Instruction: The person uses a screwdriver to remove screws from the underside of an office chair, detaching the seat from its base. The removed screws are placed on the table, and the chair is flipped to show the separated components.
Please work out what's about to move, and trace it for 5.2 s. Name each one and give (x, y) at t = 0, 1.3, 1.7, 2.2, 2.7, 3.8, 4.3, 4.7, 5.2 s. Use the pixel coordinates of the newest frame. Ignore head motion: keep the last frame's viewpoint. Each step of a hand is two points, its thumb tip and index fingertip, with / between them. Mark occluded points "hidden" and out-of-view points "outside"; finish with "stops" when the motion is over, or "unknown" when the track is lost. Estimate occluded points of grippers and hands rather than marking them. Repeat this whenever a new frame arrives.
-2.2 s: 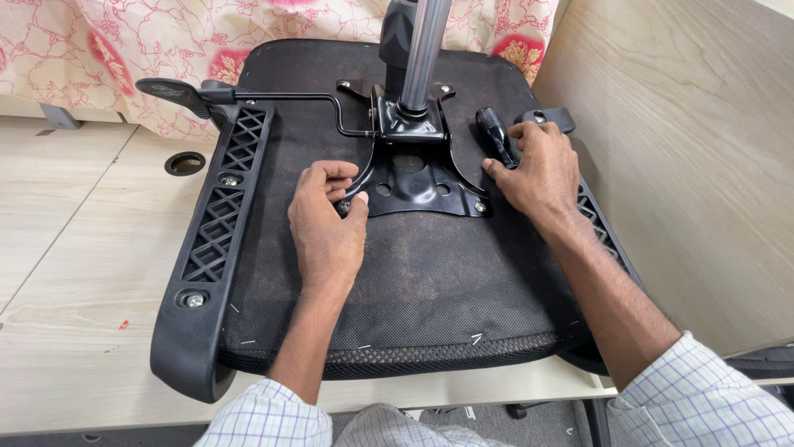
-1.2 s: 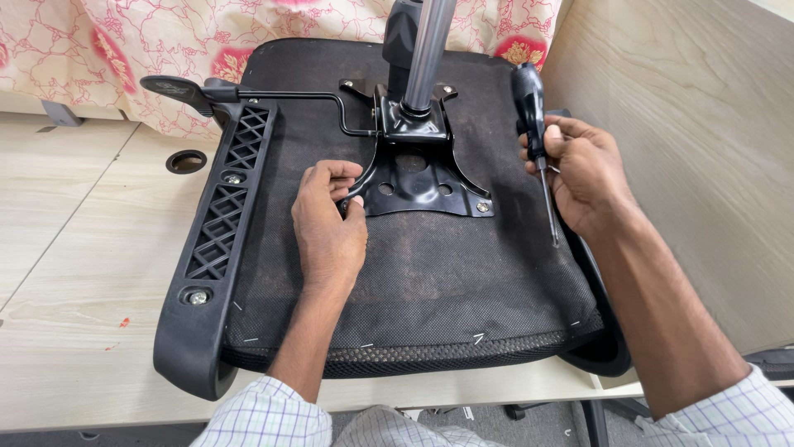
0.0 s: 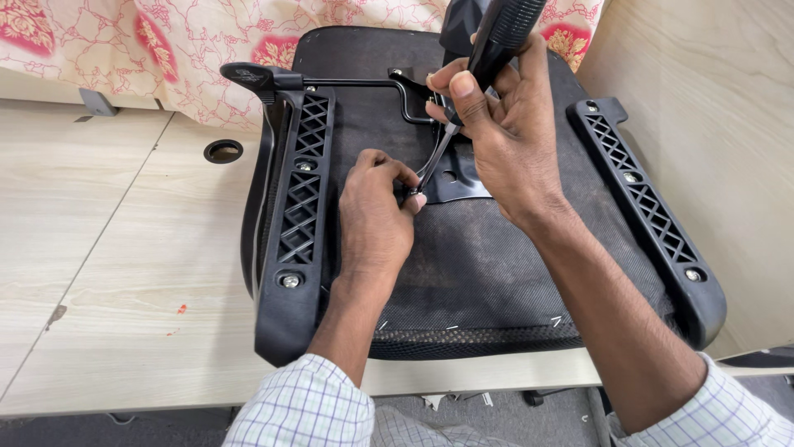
black-handled screwdriver: (476, 77) (472, 83) (468, 93) (460, 71) (464, 80) (451, 111) (458, 111) (462, 112) (447, 109)
left hand: (418, 203)/(414, 185) (439, 198)/(421, 187) (442, 201)/(422, 192) (442, 200)/(422, 193) (442, 200)/(421, 190) (440, 197)/(421, 191) (440, 201)/(422, 188) (449, 176)/(441, 167) (442, 169)/(431, 167)
right hand: (461, 80)/(483, 39) (447, 94)/outside (449, 84)/(516, 34) (440, 94)/outside (447, 99)/(518, 3) (424, 124)/(445, 86) (436, 135)/(450, 92) (443, 136)/(453, 87) (424, 156)/(438, 119)

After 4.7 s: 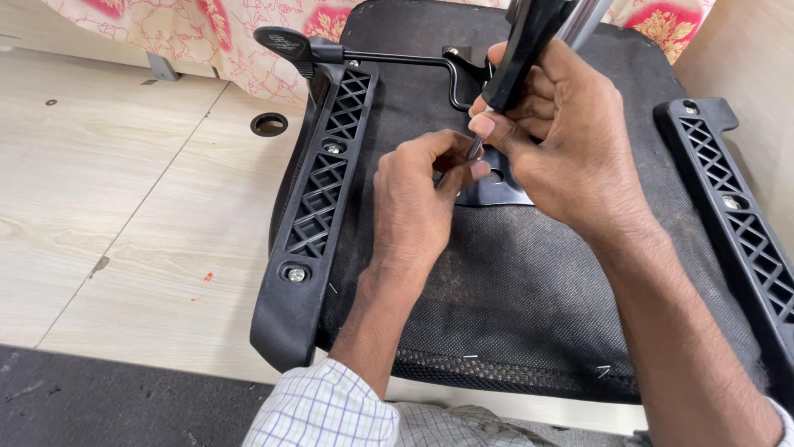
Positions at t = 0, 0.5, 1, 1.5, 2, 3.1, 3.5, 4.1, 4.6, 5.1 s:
black-handled screwdriver: (502, 89) (484, 86) (489, 79) (479, 84) (490, 86) (491, 89) (484, 88) (479, 88) (494, 90) (479, 91)
left hand: (483, 168)/(474, 157) (474, 159)/(462, 156) (470, 183)/(457, 174) (464, 176)/(464, 165) (469, 184)/(459, 172) (464, 180)/(455, 174) (469, 183)/(454, 175) (467, 184)/(457, 173) (477, 180)/(462, 160) (458, 163)/(456, 154)
right hand: (476, 119)/(493, 58) (452, 143)/(473, 98) (465, 136)/(496, 56) (449, 138)/(483, 86) (467, 133)/(499, 59) (441, 105)/(484, 77) (449, 104)/(493, 65) (456, 112)/(488, 58) (474, 115)/(487, 46) (450, 132)/(473, 84)

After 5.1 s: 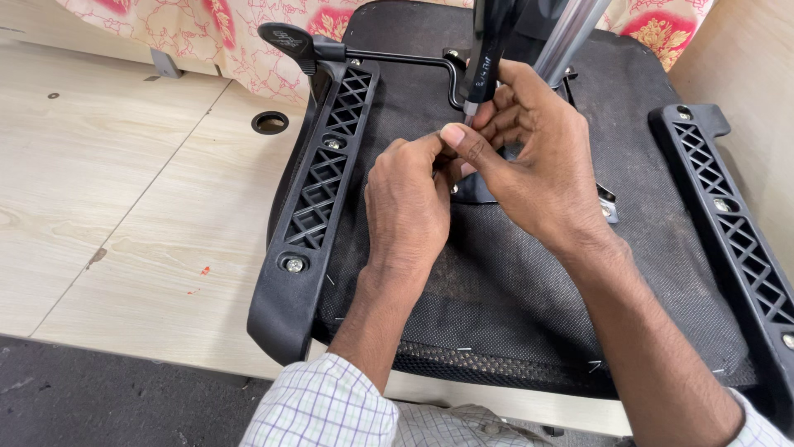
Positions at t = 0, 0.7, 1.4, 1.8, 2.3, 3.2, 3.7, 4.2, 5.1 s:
black-handled screwdriver: (479, 89) (488, 86) (486, 86) (481, 85) (484, 84) (494, 81) (499, 83) (497, 81) (484, 86)
left hand: (458, 161)/(456, 152) (466, 184)/(458, 162) stops
right hand: (450, 129)/(474, 82) (462, 123)/(498, 52) (455, 124)/(483, 88) (455, 122)/(484, 73) (452, 131)/(482, 94) (466, 136)/(510, 61) (462, 131)/(509, 62) (460, 133)/(504, 70) (460, 131)/(498, 57)

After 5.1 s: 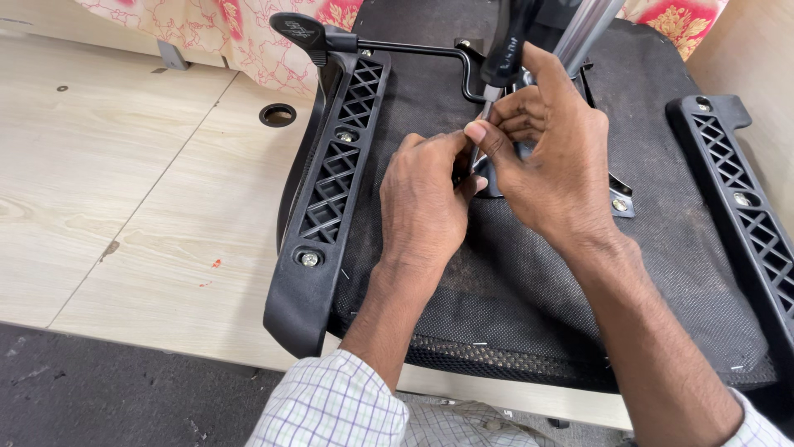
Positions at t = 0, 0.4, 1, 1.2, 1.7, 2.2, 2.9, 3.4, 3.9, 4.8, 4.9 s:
black-handled screwdriver: (499, 77) (504, 77) (511, 78) (510, 79) (513, 74) (509, 76) (505, 75) (507, 72) (514, 71) (487, 74) (492, 73)
left hand: (479, 177)/(470, 161) (478, 178)/(470, 165) (476, 176)/(472, 154) (477, 177)/(474, 158) (477, 176)/(468, 161) (479, 178)/(472, 158) (481, 177)/(470, 147) (486, 182)/(464, 164) (475, 188)/(458, 173) stops
right hand: (474, 124)/(514, 47) (471, 117)/(506, 63) (483, 114)/(519, 54) (472, 125)/(515, 66) (475, 120)/(525, 41) (480, 125)/(517, 48) (480, 123)/(522, 40) (484, 121)/(526, 28) (472, 119)/(519, 47) (464, 121)/(485, 89) (468, 121)/(483, 104)

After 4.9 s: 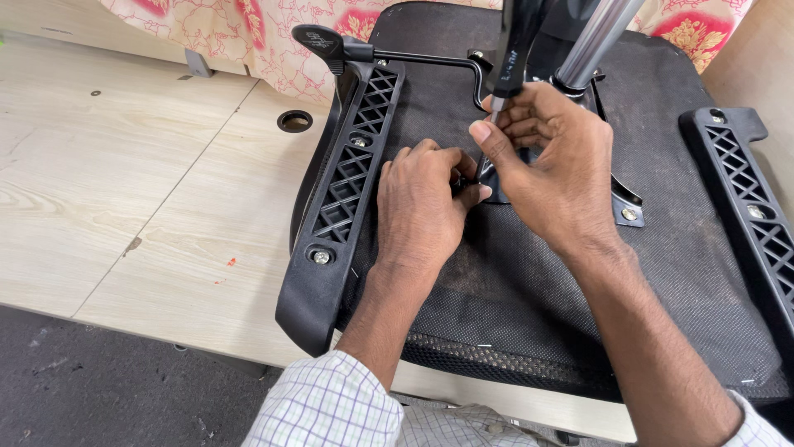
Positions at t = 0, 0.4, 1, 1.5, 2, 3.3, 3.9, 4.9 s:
black-handled screwdriver: (504, 84) (510, 87) (510, 88) (520, 82) (527, 85) (533, 92) (533, 85) (530, 93)
right hand: (479, 129)/(494, 114) (475, 128)/(500, 119) (477, 124)/(497, 116) (492, 124)/(523, 68) (486, 123)/(522, 87) (489, 119)/(526, 66) (493, 125)/(528, 91) (493, 121)/(522, 67)

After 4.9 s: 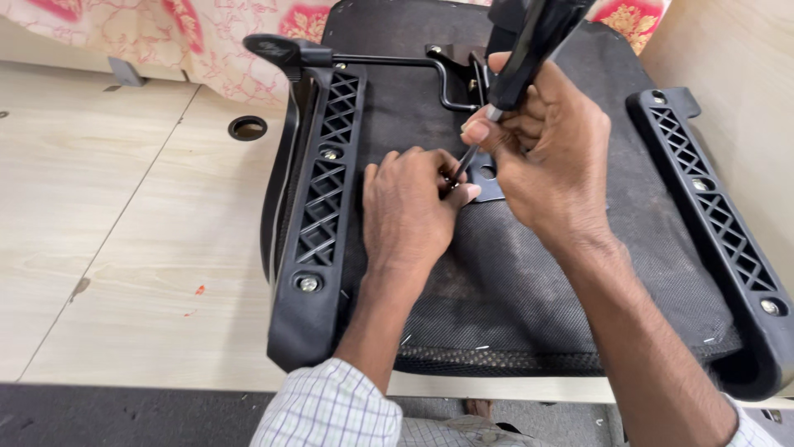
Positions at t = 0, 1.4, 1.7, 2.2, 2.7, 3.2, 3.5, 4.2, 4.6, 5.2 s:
black-handled screwdriver: (506, 92) (518, 93) (511, 91) (502, 84) (488, 80) (490, 75) (487, 76) (497, 70) (498, 74) (511, 87)
right hand: (471, 122)/(496, 67) (476, 122)/(503, 78) (463, 121)/(498, 76) (470, 122)/(502, 71) (456, 122)/(490, 66) (450, 122)/(488, 74) (454, 125)/(489, 67) (462, 127)/(488, 105) (464, 134)/(478, 106) (464, 128)/(477, 123)

